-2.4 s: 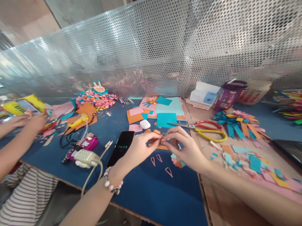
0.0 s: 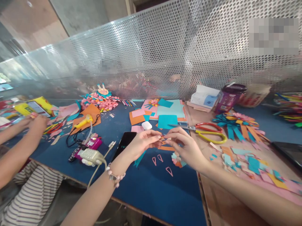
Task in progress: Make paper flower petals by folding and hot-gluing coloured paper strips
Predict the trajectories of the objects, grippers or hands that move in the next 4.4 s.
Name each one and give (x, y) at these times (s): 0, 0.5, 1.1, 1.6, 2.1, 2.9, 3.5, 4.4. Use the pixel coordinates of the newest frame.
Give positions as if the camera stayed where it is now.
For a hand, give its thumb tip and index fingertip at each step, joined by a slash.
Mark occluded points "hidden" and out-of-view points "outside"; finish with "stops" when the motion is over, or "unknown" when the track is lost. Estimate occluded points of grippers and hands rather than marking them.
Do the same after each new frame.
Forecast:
left hand: (160, 137)/(162, 136) (160, 137)/(161, 136) (160, 137)/(162, 137) (161, 137)/(162, 137) (160, 137)/(162, 137) (162, 139)/(163, 138) (162, 139)/(164, 140) (165, 142)/(166, 142)
right hand: (167, 140)/(163, 139) (167, 141)/(165, 141) (168, 141)/(164, 140) (168, 141)/(164, 141) (169, 141)/(165, 141) (171, 142)/(168, 140) (171, 145)/(167, 143) (171, 146)/(168, 145)

